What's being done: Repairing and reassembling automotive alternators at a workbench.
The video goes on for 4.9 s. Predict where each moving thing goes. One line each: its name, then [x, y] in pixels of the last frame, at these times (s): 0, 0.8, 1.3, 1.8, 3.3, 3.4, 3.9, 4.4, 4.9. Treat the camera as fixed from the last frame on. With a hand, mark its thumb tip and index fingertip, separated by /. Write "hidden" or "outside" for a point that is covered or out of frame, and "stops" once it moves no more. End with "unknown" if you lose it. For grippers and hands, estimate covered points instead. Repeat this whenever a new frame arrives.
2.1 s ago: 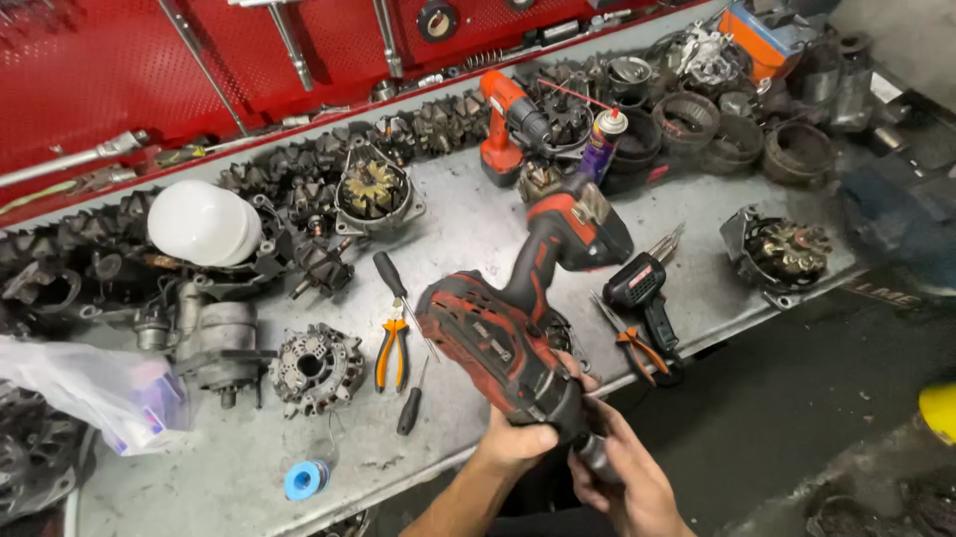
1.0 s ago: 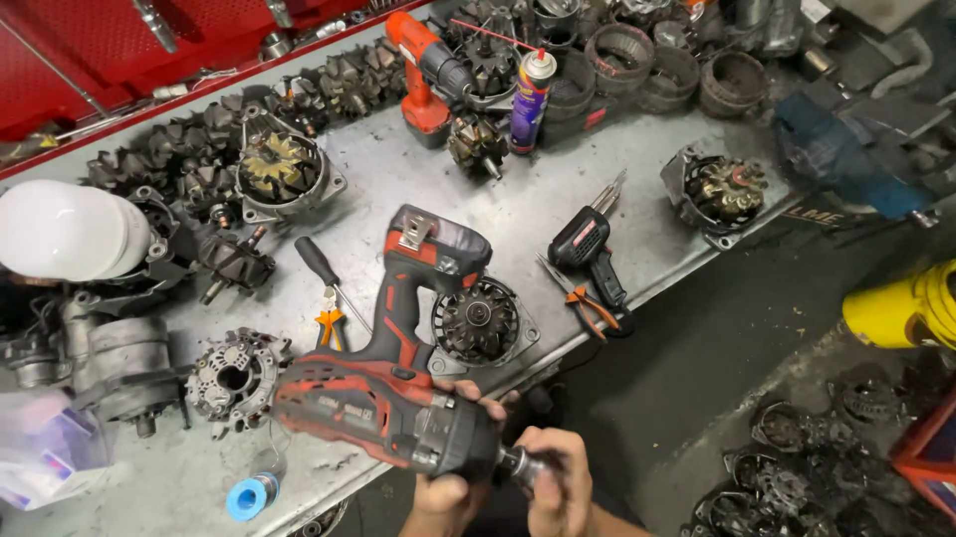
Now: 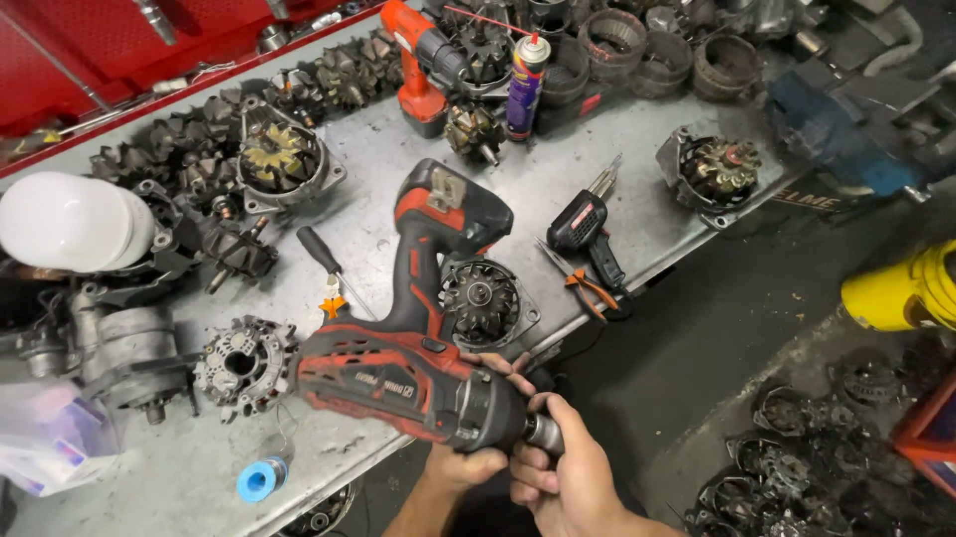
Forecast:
red and black impact wrench: [403, 380] [613, 460] [692, 442] [741, 431] [672, 360] [662, 348] [608, 304] [599, 275] [595, 258]
steel wrench socket: [545, 433] hidden hidden [653, 357] [564, 318] [554, 307] [513, 268] [512, 262] [509, 262]
gray alternator housing with dark rotor: [482, 303] [482, 303] [482, 303] [482, 303] [503, 235] [497, 231] [478, 230] [503, 220] [490, 219]
grooved alternator pulley: hidden hidden hidden hidden [512, 284] [509, 280] [493, 253] [498, 260] [495, 267]
left hand: [501, 459]/[474, 356] [534, 522]/[553, 453] [579, 381]/[565, 356] [473, 352]/[478, 332] [496, 239]/[471, 244] [493, 232]/[468, 236] [464, 217]/[441, 229] [455, 203]/[448, 236] [455, 199]/[451, 241]
right hand: [555, 397]/[539, 413] [643, 460]/[614, 416] unknown

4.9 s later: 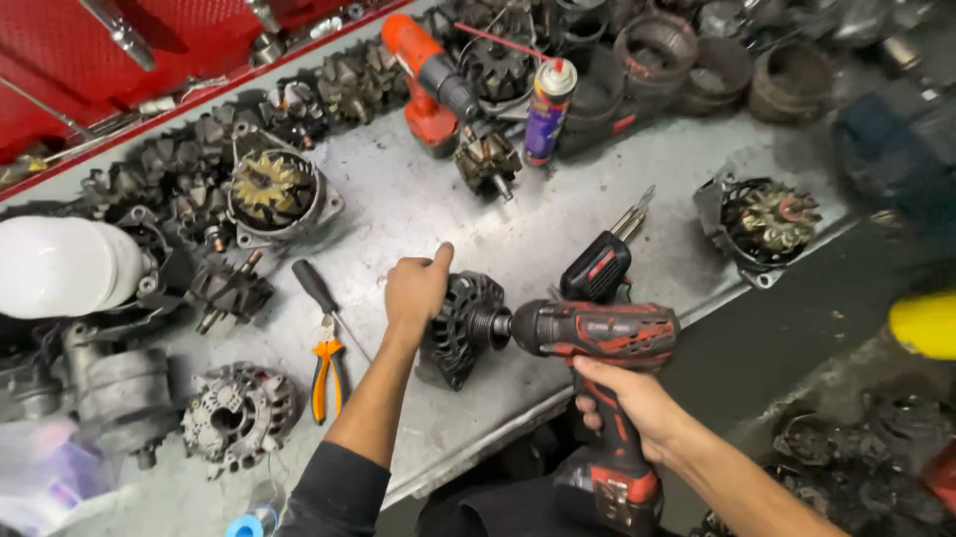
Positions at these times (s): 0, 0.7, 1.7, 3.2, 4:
red and black impact wrench: [597, 331] [591, 373] [585, 362] [597, 370] [576, 411]
gray alternator housing with dark rotor: [459, 325] [419, 299] [412, 290] [405, 273] [426, 276]
left hand: [448, 247]/[443, 290] [398, 314]/[443, 270] [441, 340]/[447, 268] [433, 327]/[468, 276] [423, 330]/[465, 285]
right hand: [583, 363]/[573, 368] [571, 404]/[556, 396] [586, 383]/[562, 380] [581, 396]/[563, 383] [557, 432]/[566, 387]

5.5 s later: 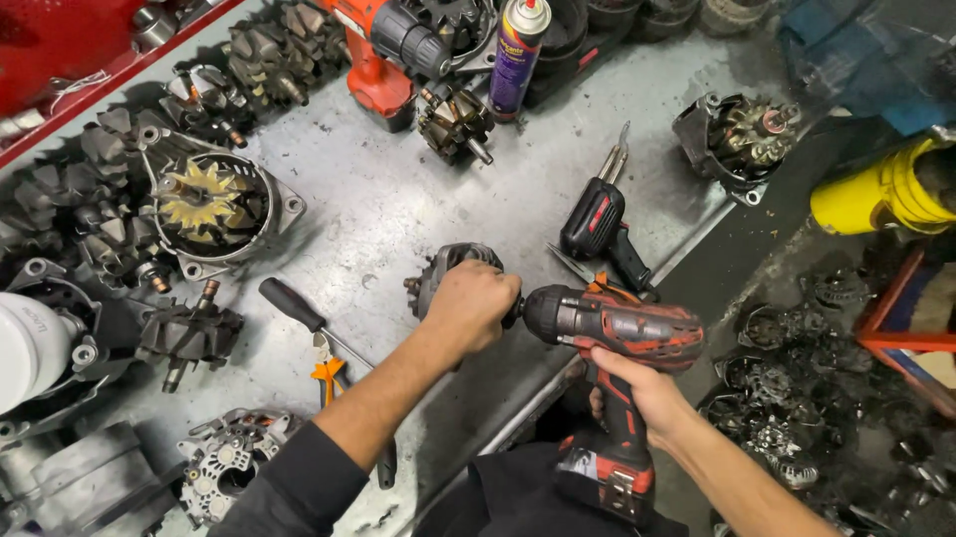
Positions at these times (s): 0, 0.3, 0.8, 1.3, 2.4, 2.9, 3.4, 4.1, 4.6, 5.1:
red and black impact wrench: [615, 324] [619, 325] [614, 320] [613, 305] [625, 282] [628, 283] [627, 277] [645, 295] [679, 399] [611, 429]
steel wrench socket: hidden hidden hidden [507, 290] [521, 277] [525, 276] [525, 269] [532, 271] [521, 359] [483, 387]
gray alternator housing with dark rotor: [451, 277] [451, 275] [438, 278] [453, 297] [462, 290] [465, 286] [464, 280] [462, 276] [457, 266] [457, 266]
grooved alternator pulley: hidden hidden hidden [494, 295] [503, 282] [506, 279] [506, 272] [503, 266] [503, 255] [503, 255]
left hand: [489, 307]/[499, 297] [492, 305]/[501, 289] [505, 316]/[510, 276] [420, 323]/[449, 260] [451, 319]/[454, 256] [445, 298]/[453, 244] [443, 291]/[449, 235] [428, 305]/[448, 235] [491, 337]/[508, 330] [462, 357]/[485, 364]
right hand: [600, 358]/[586, 356] [602, 360]/[587, 350] [606, 356]/[591, 348] [608, 346]/[589, 338] [621, 319]/[605, 317] [621, 316]/[606, 314] [617, 305]/[624, 313] [629, 342]/[600, 325] [655, 444]/[639, 388] [613, 450]/[590, 371]

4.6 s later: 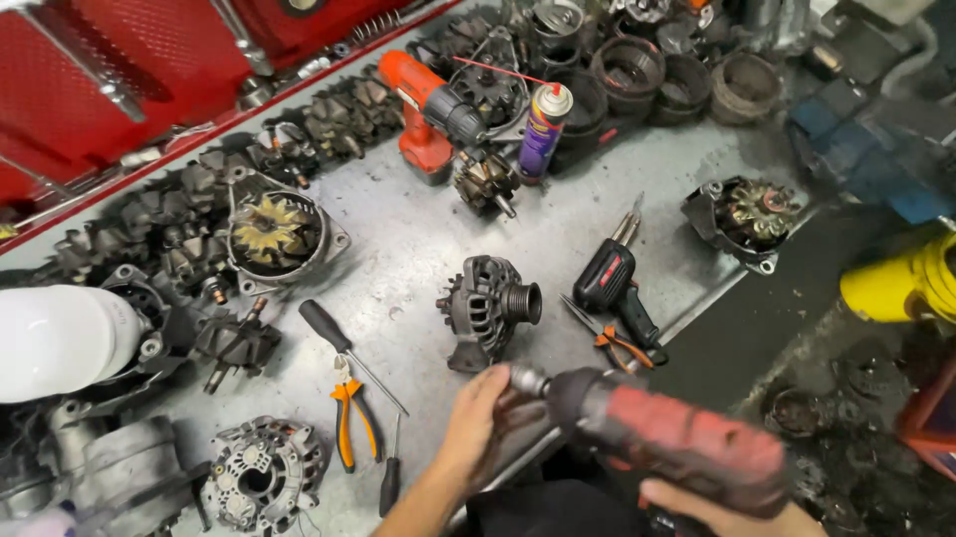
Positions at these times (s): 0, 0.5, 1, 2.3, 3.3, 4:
red and black impact wrench: [669, 436] [601, 466] [570, 474] [725, 153] [647, 122] [653, 121]
steel wrench socket: [527, 382] [489, 407] [502, 418] [726, 36] [688, 51] [695, 60]
left hand: [505, 370]/[522, 367] [478, 389]/[499, 399] [513, 395]/[516, 403] [406, 368]/[413, 372] [391, 279]/[373, 264] [513, 287]/[488, 259]
right hand: [652, 486]/[638, 429] [612, 490]/[593, 411] [657, 508]/[589, 432] [657, 179]/[679, 167] [613, 152]/[637, 146] [619, 238]/[650, 197]

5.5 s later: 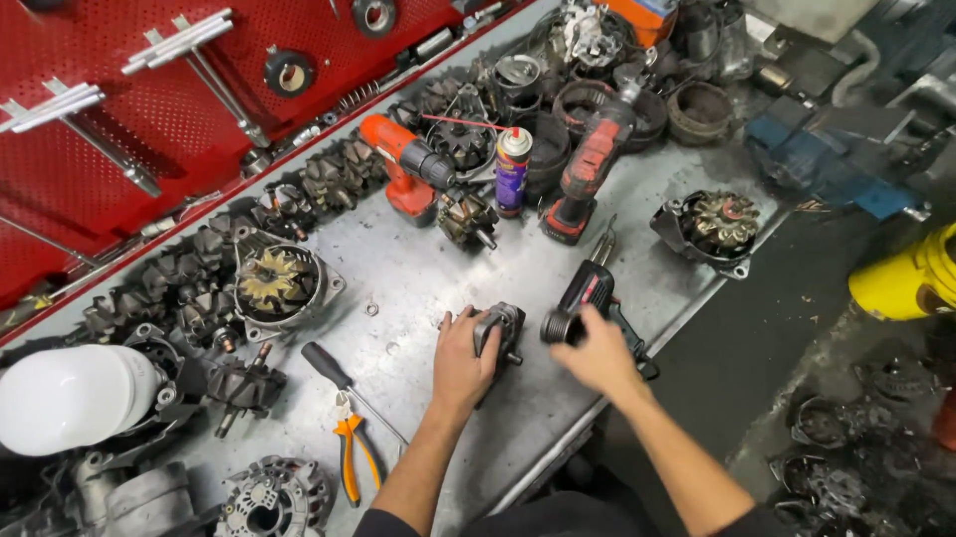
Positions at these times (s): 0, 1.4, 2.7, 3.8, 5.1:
gray alternator housing with dark rotor: [493, 339] [481, 335] [494, 379] [492, 419] [485, 412]
grooved alternator pulley: [560, 328] [522, 274] stops
left hand: [501, 329]/[490, 316] [471, 310]/[467, 306] [513, 410]/[518, 376] [450, 488]/[450, 431] [436, 394]/[436, 376]
right hand: [548, 353]/[569, 322] [549, 412]/[552, 379] [532, 331]/[553, 341] [513, 378]/[522, 383] [497, 363]/[486, 350]

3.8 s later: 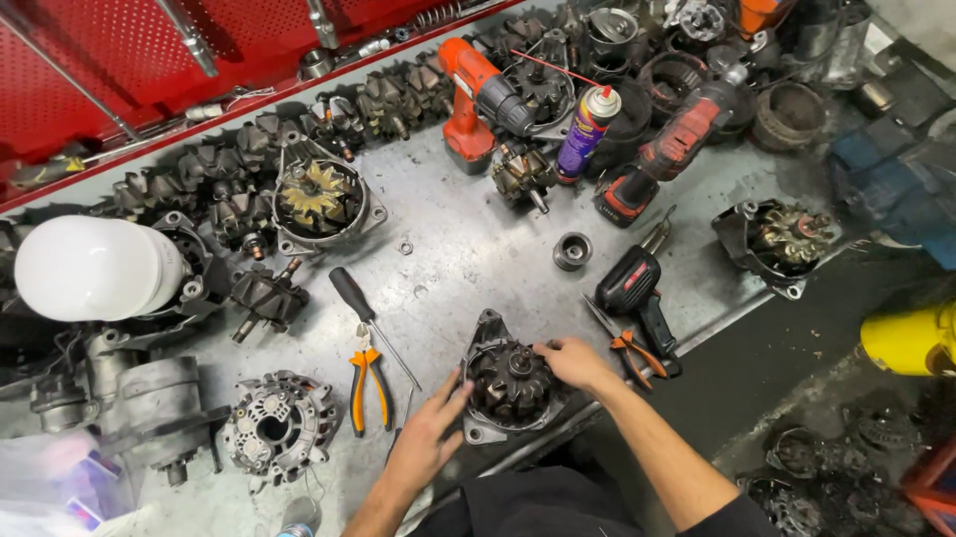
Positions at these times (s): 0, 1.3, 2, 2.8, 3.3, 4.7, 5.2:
gray alternator housing with dark rotor: [509, 383] [503, 367] [503, 362] [492, 345] [495, 349] [526, 472] [560, 486]
left hand: [460, 438]/[473, 385] [465, 346]/[466, 329] [463, 338]/[460, 321] [517, 399]/[458, 314] [523, 401]/[460, 312] [497, 361]/[553, 374] [522, 418]/[569, 372]
right hand: [541, 349]/[547, 356] [529, 331]/[519, 316] [525, 326]/[520, 310] [490, 340]/[493, 313] [496, 341]/[494, 324] [563, 475]/[531, 427] [630, 503]/[589, 447]

